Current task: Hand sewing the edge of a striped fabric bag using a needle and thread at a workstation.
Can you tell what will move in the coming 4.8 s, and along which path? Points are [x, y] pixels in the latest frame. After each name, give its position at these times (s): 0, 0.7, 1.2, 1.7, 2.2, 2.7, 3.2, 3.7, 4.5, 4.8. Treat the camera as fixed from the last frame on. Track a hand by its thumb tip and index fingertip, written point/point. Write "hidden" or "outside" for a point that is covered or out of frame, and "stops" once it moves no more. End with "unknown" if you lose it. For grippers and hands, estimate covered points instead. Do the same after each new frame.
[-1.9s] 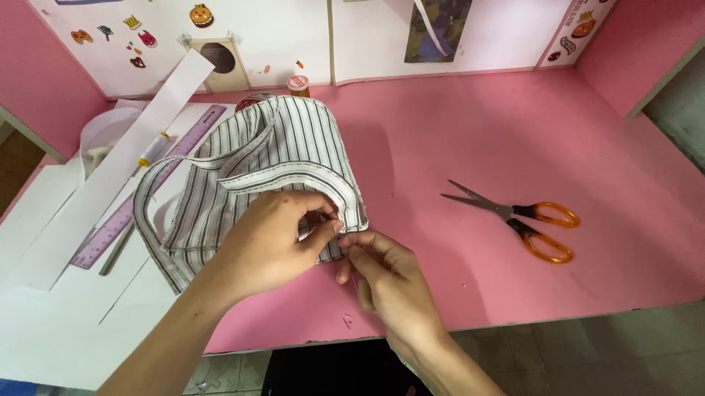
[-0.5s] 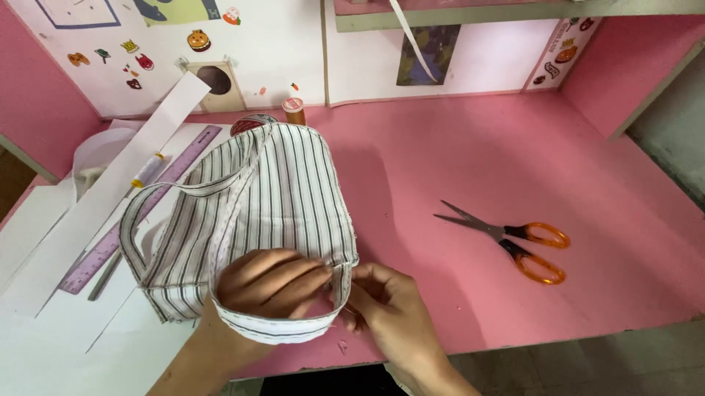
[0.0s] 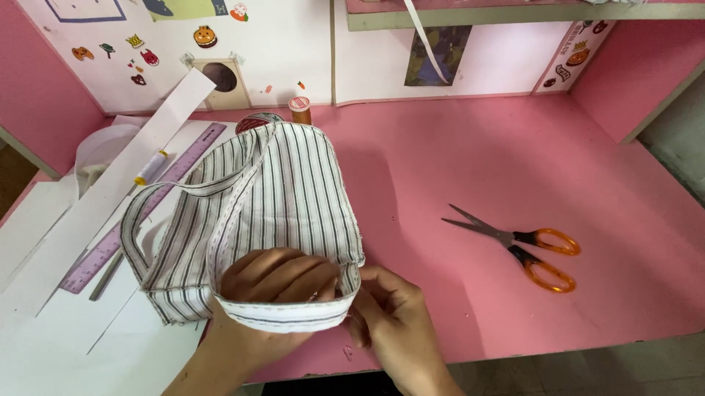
striped fabric bag: [267, 215] [271, 204] [266, 211] [265, 213] [256, 210] [255, 215] [248, 210] [246, 207] [252, 205] [252, 205]
sewing needle with thread: [351, 283] [342, 276] [340, 277] [341, 273] [333, 271] [342, 274] [351, 242] [360, 203] [463, 138] [454, 140]
left hand: [331, 279]/[330, 275] [330, 263]/[337, 266] [327, 269]/[327, 266] [324, 272]/[316, 275] [322, 268]/[316, 263] [324, 280]/[320, 276] [313, 286]/[323, 271] [312, 284]/[315, 280] [311, 272]/[305, 274] [313, 276]/[332, 261]
right hand: [347, 291]/[337, 291] [351, 284]/[341, 287] [346, 282]/[336, 290] [346, 277]/[333, 282] [340, 275]/[330, 287] [339, 272]/[334, 289] [377, 243]/[370, 232] [377, 200]/[371, 209] [467, 133]/[466, 144] [458, 147]/[457, 145]

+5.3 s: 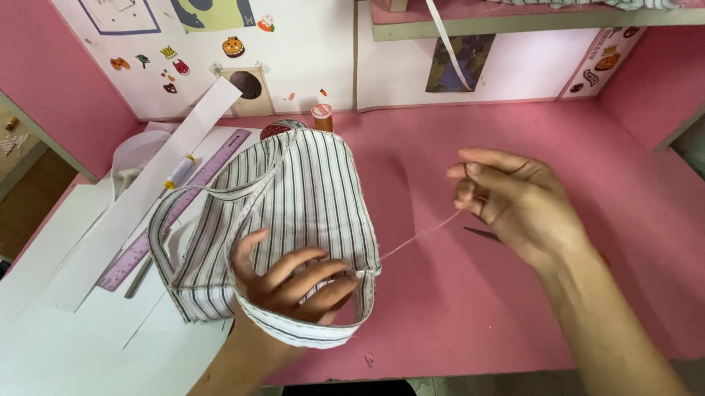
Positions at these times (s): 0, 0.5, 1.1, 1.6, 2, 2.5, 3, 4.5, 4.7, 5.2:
striped fabric bag: [286, 218] [285, 207] [281, 208] [281, 211] [281, 212] [280, 213] [279, 215] [274, 213] stops
sewing needle with thread: [463, 167] [454, 158] [373, 226] [355, 256] [354, 258] [353, 261] [353, 266] [355, 254] stops
left hand: [334, 284]/[349, 276] [347, 282]/[358, 272] [352, 267]/[352, 277] [350, 258]/[350, 270] [347, 258]/[351, 268] [349, 269]/[350, 269] [344, 269]/[352, 269] [337, 256]/[341, 255] [336, 254]/[341, 254] [334, 261]/[340, 259]
right hand: [472, 173]/[462, 153] [460, 161]/[462, 153] [382, 226]/[372, 222] [365, 254]/[359, 249] [364, 254]/[357, 253] [363, 258]/[358, 253] [358, 261]/[358, 261] [351, 242]/[357, 240] [350, 248]/[355, 243] [352, 250]/[350, 246]

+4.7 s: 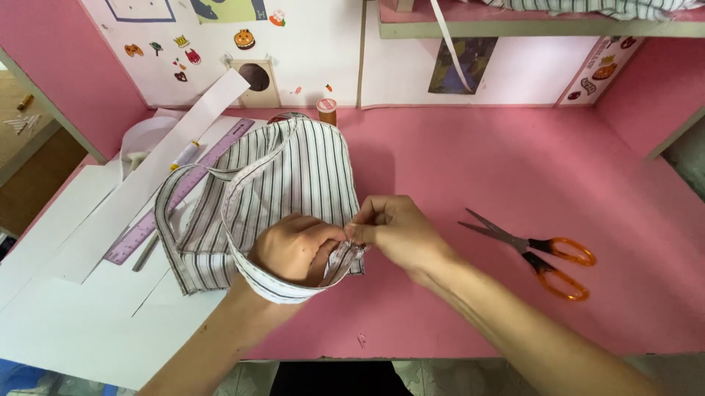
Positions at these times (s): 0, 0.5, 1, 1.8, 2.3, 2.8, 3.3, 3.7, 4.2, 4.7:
striped fabric bag: [273, 196] [272, 193] [275, 199] [270, 196] [290, 200] [290, 204] [295, 207] [289, 216] [295, 197] [293, 193]
sewing needle with thread: [348, 239] [349, 236] [351, 249] [356, 227] [372, 248] [406, 275] [465, 270] [425, 284] [410, 260] [376, 252]
left hand: [334, 238]/[339, 238] [332, 243]/[338, 241] [336, 248]/[345, 256] [334, 248]/[339, 252] [347, 240]/[366, 252] [367, 245]/[368, 263] [354, 242]/[363, 247] [373, 210]/[361, 243] [373, 252]/[358, 261] [362, 236]/[364, 239]
right hand: [347, 231]/[352, 227] [349, 232]/[347, 228] [346, 240]/[349, 243] [367, 221]/[351, 228] [383, 251]/[382, 245] [432, 314]/[427, 316] [469, 276]/[467, 287] [425, 297]/[428, 278] [414, 278]/[401, 270] [381, 257]/[368, 262]

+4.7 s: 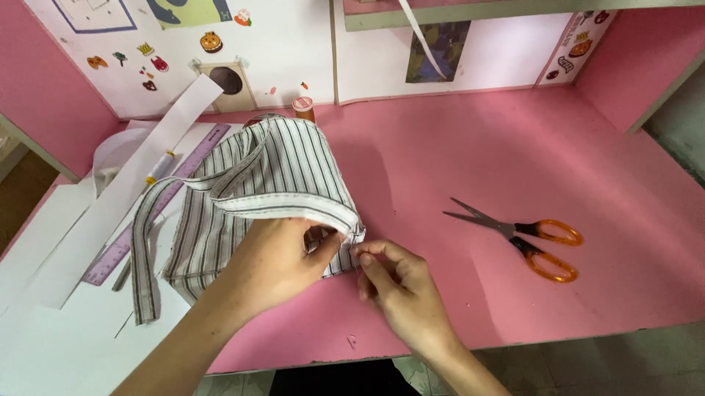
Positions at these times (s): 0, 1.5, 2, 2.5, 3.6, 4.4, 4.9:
striped fabric bag: [264, 196] [261, 200] [263, 199] [261, 205] [245, 210] [258, 207] [268, 209]
sewing needle with thread: [357, 249] [355, 244] [355, 243] [352, 243] [340, 260] [337, 253] [344, 257]
left hand: [340, 234]/[342, 237] [338, 233]/[339, 234] [338, 234]/[334, 236] [327, 244]/[339, 234] [318, 262]/[325, 260] [319, 248]/[322, 252] [332, 251]/[337, 246]
right hand: [363, 254]/[349, 260] [365, 254]/[348, 254] [364, 253]/[344, 250] [360, 246]/[345, 255] [343, 267]/[327, 263] [345, 258]/[333, 262] [350, 259]/[339, 266]

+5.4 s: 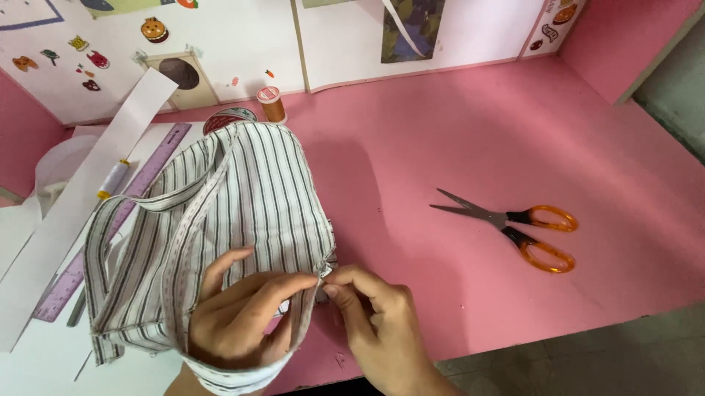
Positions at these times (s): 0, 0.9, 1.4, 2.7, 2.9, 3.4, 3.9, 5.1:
striped fabric bag: [226, 231] [217, 229] [221, 228] [235, 230] [232, 230] [220, 224] [205, 222] [201, 224]
sewing needle with thread: [323, 286] [319, 289] [318, 285] [335, 283] [335, 285] [332, 276] [320, 267] [317, 249]
left hand: [306, 284]/[310, 276] [298, 296]/[308, 288] [298, 274]/[299, 269] [313, 293]/[329, 282] [307, 297]/[326, 280] [300, 279]/[313, 270] [278, 281]/[295, 261] [296, 276]/[302, 260]
right hand: [331, 285]/[320, 294] [329, 295]/[308, 287] [327, 288]/[318, 298] [342, 289]/[327, 281] [356, 295]/[331, 296] [336, 283]/[317, 283] [319, 270]/[311, 285] [320, 253]/[319, 240]

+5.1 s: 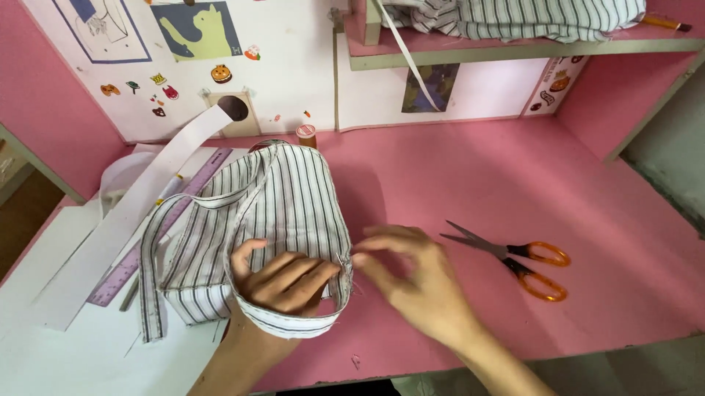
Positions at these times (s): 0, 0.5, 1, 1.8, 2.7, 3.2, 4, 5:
striped fabric bag: [264, 229] [255, 232] [248, 234] [270, 225] [300, 225] [301, 214] stops
sewing needle with thread: [350, 256] [347, 248] [434, 166] [456, 219] [468, 249] [440, 241] [413, 229] [449, 137]
left hand: [333, 276]/[336, 265] [328, 283]/[326, 277] [320, 293]/[319, 278] [334, 257]/[324, 286] [359, 212]/[313, 223] [368, 252]/[360, 260] [364, 255]/[364, 250] [358, 267]/[370, 268]
right hand: [354, 259]/[352, 250] [348, 240]/[349, 250] [439, 165]/[432, 173] [462, 223]/[456, 199] [471, 244]/[465, 233] [446, 251]/[434, 236] [423, 236]/[415, 228] [455, 154]/[449, 141]

